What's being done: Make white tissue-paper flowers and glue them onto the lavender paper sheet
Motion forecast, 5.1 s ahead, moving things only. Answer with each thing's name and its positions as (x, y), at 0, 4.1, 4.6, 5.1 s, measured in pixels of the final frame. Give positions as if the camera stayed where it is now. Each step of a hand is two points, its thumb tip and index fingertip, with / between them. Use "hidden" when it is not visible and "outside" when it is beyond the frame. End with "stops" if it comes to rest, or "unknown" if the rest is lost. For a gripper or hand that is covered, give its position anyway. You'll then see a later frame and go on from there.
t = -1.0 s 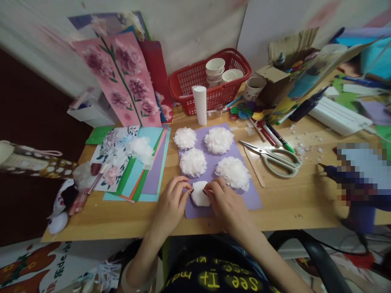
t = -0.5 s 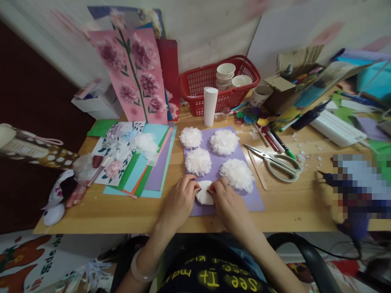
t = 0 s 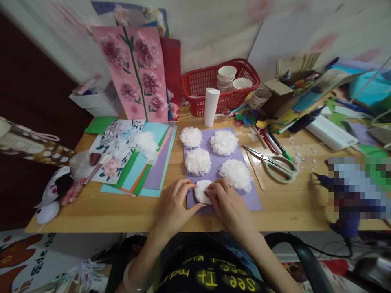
pile of white tissue scraps: (145, 144) (145, 144) (145, 144) (161, 143)
left hand: (198, 201)/(196, 187) (120, 141)/(117, 137) (117, 136)/(117, 129) (166, 143)/(165, 133)

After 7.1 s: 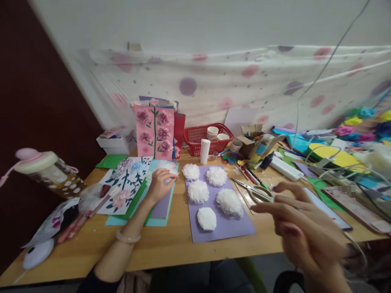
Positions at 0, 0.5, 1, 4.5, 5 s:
white tissue paper roll: (205, 151) (204, 151) (211, 156) (241, 217) (237, 221)
left hand: (176, 176)/(175, 171) (209, 147)/(207, 141) (217, 146)/(212, 140) unknown

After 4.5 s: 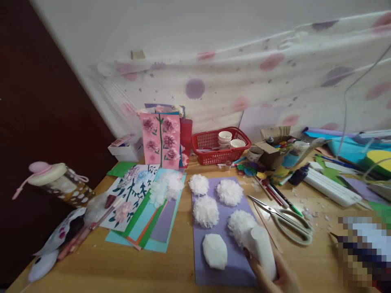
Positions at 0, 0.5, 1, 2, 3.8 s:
white tissue paper roll: (263, 252) (256, 263) (247, 248) (256, 235) (247, 246)
white tissue sheet: hidden hidden (213, 253) (221, 284) (170, 239)
right hand: (249, 253)/(249, 241) (243, 257)/(233, 247) (242, 242)/(229, 230) (248, 232)/(253, 245) (238, 227)/(231, 227)

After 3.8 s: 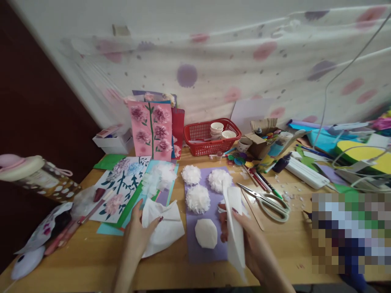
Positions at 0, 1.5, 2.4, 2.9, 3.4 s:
white tissue paper roll: (235, 226) (256, 237) (213, 244) (219, 241) (217, 256)
white tissue sheet: (163, 226) (179, 225) stops
white tissue sheet: hidden (130, 234) (154, 229) stops
left hand: (158, 213)/(142, 200) (122, 223)/(129, 228) (205, 226)/(213, 223) (219, 231)/(225, 227) (210, 230)/(219, 237)
right hand: (227, 210)/(220, 211) (249, 210)/(249, 215) (215, 223)/(209, 207) (219, 229)/(212, 209) (222, 225)/(210, 211)

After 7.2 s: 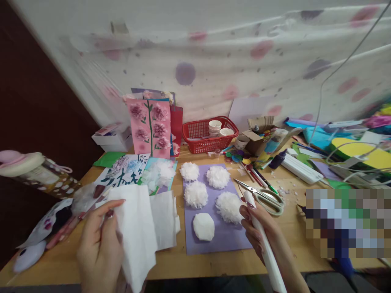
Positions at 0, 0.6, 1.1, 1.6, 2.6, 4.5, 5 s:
white tissue paper roll: (264, 243) (231, 166) (181, 143) stops
white tissue sheet: (133, 232) (157, 229) (163, 216) (163, 213) (154, 225) (242, 219) (229, 242)
left hand: (116, 212)/(121, 202) (150, 213)/(150, 210) (149, 216)/(154, 213) (147, 213)/(149, 206) (133, 224)/(135, 225) (236, 204)/(228, 191) (216, 233)/(201, 230)
right hand: (247, 202)/(244, 202) (223, 156)/(221, 158) (175, 138)/(177, 134) (173, 135)/(176, 130) (216, 242)/(215, 239) (258, 234)/(246, 217) (231, 244)/(226, 236)

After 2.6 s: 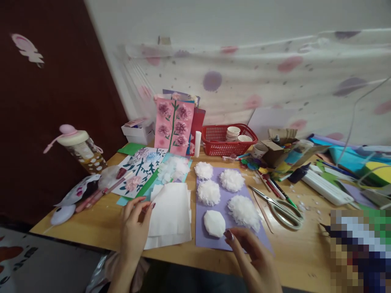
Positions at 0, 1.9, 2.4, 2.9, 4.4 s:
white tissue sheet: (168, 210) (259, 216) (244, 235) (244, 250) (256, 255)
left hand: (151, 204)/(151, 206) (254, 201)/(244, 190) (233, 221)/(217, 217) (234, 227)/(226, 234) (246, 245)/(236, 233)
right hand: (229, 235)/(226, 235) (275, 233)/(262, 217) (245, 239)/(238, 233) (246, 249)/(239, 242) (276, 239)/(261, 240)

